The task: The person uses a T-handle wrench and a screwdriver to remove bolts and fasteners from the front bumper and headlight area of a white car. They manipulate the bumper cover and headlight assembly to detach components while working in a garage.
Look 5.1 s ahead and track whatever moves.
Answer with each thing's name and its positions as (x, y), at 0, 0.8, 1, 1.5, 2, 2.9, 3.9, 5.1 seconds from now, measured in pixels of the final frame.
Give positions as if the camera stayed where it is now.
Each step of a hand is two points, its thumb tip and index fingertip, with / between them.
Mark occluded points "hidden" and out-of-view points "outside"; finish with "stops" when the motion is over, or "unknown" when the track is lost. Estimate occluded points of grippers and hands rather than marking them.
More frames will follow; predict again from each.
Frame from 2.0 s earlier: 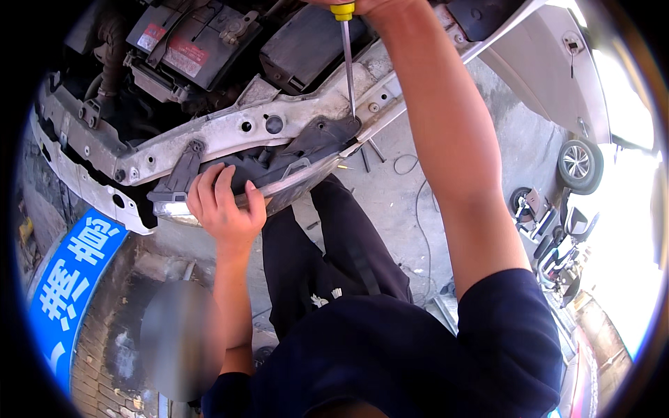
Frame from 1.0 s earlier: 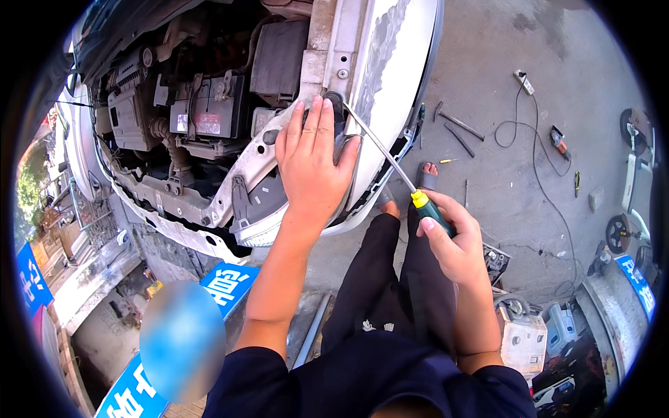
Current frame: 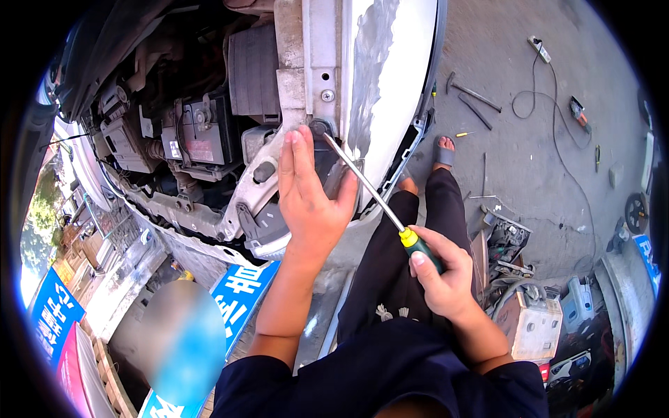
long flathead screwdriver with green and yellow handle: (391, 214) (384, 220) (386, 217) (394, 212) (395, 214) (402, 208) (391, 206) (375, 205)
right hand: (411, 256)/(411, 227) (410, 265)/(398, 240) (413, 262)/(399, 238) (421, 254)/(408, 232) (419, 257)/(410, 233) (435, 236)/(413, 226) (412, 240)/(408, 212) (402, 231)/(372, 231)

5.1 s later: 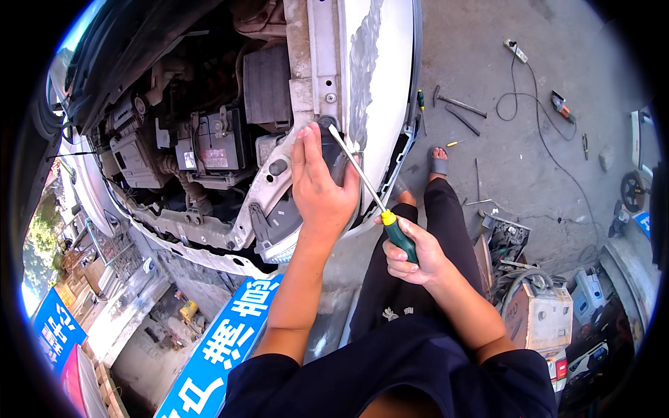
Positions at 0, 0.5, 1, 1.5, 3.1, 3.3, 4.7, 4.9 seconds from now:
long flathead screwdriver with green and yellow handle: (375, 196) (389, 192) (396, 187) (483, 158) (262, 72) (243, 97) (260, 87) (271, 63)
left hand: (350, 160)/(307, 126) (354, 157)/(310, 124) (357, 153)/(313, 122) (366, 151)/(319, 119) (366, 157)/(320, 125) (366, 157)/(320, 125) (369, 153)/(322, 122) (369, 152)/(319, 123)
right hand: (402, 217)/(375, 221) (405, 222)/(394, 207) (413, 221)/(401, 207) (572, 239)/(607, 167) (184, 65)/(195, 55) (176, 106)/(187, 90) (196, 90)/(201, 84) (200, 59)/(210, 53)

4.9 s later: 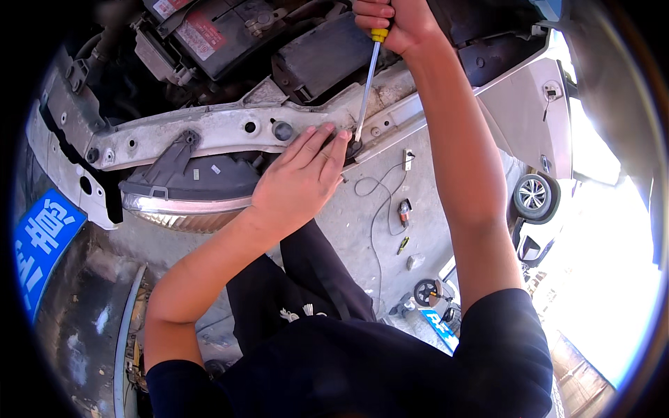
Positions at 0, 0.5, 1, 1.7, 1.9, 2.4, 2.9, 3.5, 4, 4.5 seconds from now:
long flathead screwdriver with green and yellow handle: (374, 56) (360, 55) (357, 57) (371, 58) (355, 67) (436, 245) (327, 210) (339, 216) (329, 211) (333, 205)
left hand: (334, 178)/(346, 133) (333, 177)/(343, 132) (333, 177)/(343, 131) (332, 177)/(342, 131) (329, 176)/(341, 131) (330, 168)/(346, 127) (323, 164)/(342, 126) (322, 169)/(342, 127) stops
right hand: outside outside outside outside outside (417, 287)/(415, 252) (329, 249)/(324, 228) (339, 249)/(346, 226) (341, 241)/(326, 221) (345, 235)/(333, 214)

